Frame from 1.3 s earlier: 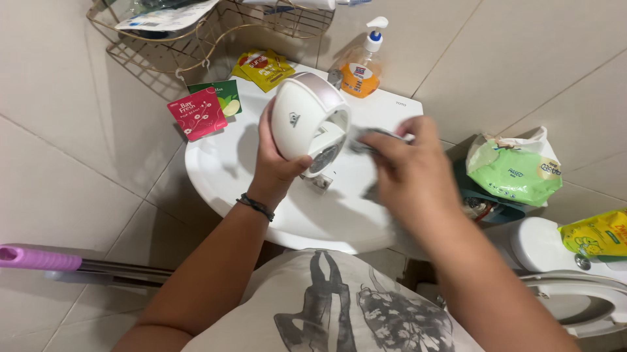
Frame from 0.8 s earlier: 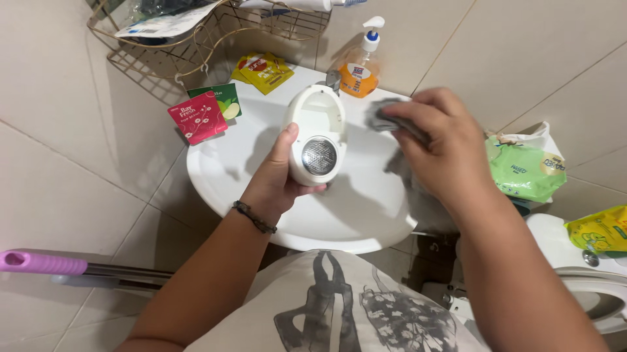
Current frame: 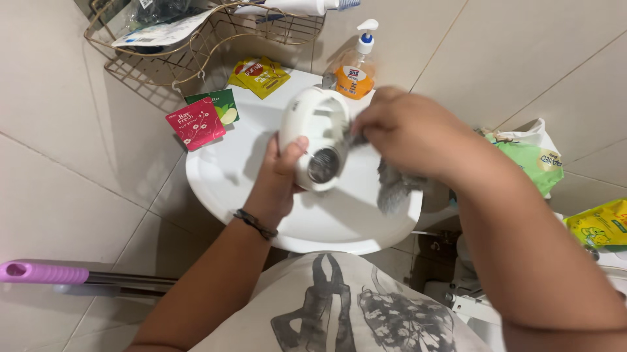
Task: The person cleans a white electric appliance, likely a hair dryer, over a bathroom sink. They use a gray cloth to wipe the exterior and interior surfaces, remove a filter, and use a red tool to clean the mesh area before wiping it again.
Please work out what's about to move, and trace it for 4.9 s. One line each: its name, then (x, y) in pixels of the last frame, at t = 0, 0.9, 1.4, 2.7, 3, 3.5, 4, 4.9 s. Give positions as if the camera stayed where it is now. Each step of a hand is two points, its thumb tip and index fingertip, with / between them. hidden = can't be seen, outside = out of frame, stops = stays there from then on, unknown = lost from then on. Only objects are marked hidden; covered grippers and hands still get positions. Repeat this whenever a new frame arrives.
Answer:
white round electric appliance: (315, 138) (330, 129) (319, 134) (333, 136) (332, 134) (309, 132) (287, 136) (276, 142)
gray cloth: (395, 181) (346, 173) (391, 164) (370, 229) (356, 147) (353, 201) (429, 183) (396, 109)
left hand: (302, 141)/(300, 128) (330, 182)/(304, 108) (318, 165)/(283, 106) (340, 179)/(285, 107) (343, 173)/(287, 109) (314, 165)/(271, 114) (314, 177)/(267, 99) (289, 170)/(255, 120)
right hand: (370, 134)/(357, 133) (355, 167)/(339, 151) (399, 159)/(378, 145) (348, 173)/(349, 168) (358, 178)/(352, 171) (344, 155)/(327, 143) (425, 135)/(409, 128) (398, 121)/(399, 97)

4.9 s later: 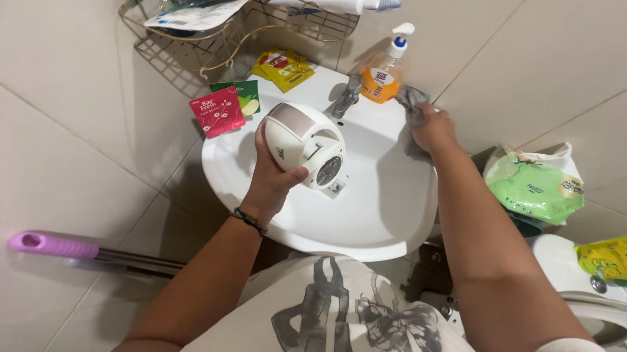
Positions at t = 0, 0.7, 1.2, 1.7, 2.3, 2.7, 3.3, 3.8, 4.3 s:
white round electric appliance: (304, 145) (363, 177) (422, 219) (476, 127) (445, 124) stops
gray cloth: (414, 117) (370, 206) (433, 224) (478, 237) (465, 237) (454, 190) (455, 179) (441, 97) (420, 116)
small clear plastic lint container: (335, 187) (335, 187) (335, 187) (335, 187) (335, 187) (335, 187) (331, 189) (358, 175) (335, 168)
left hand: (306, 170)/(275, 115) (341, 207)/(339, 141) (375, 226)/(374, 204) (417, 148)/(455, 96) (417, 156)/(444, 91) (404, 155)/(432, 99) (316, 187)/(328, 179) (342, 183)/(354, 160) (322, 188)/(324, 156)
right hand: (416, 130)/(419, 106) (381, 154)/(361, 135) (397, 152)/(379, 158) (525, 213)/(491, 205) (512, 205)/(482, 204) (488, 150)/(479, 153) (470, 142)/(480, 144) (423, 98)/(445, 81) (370, 191)/(366, 140)

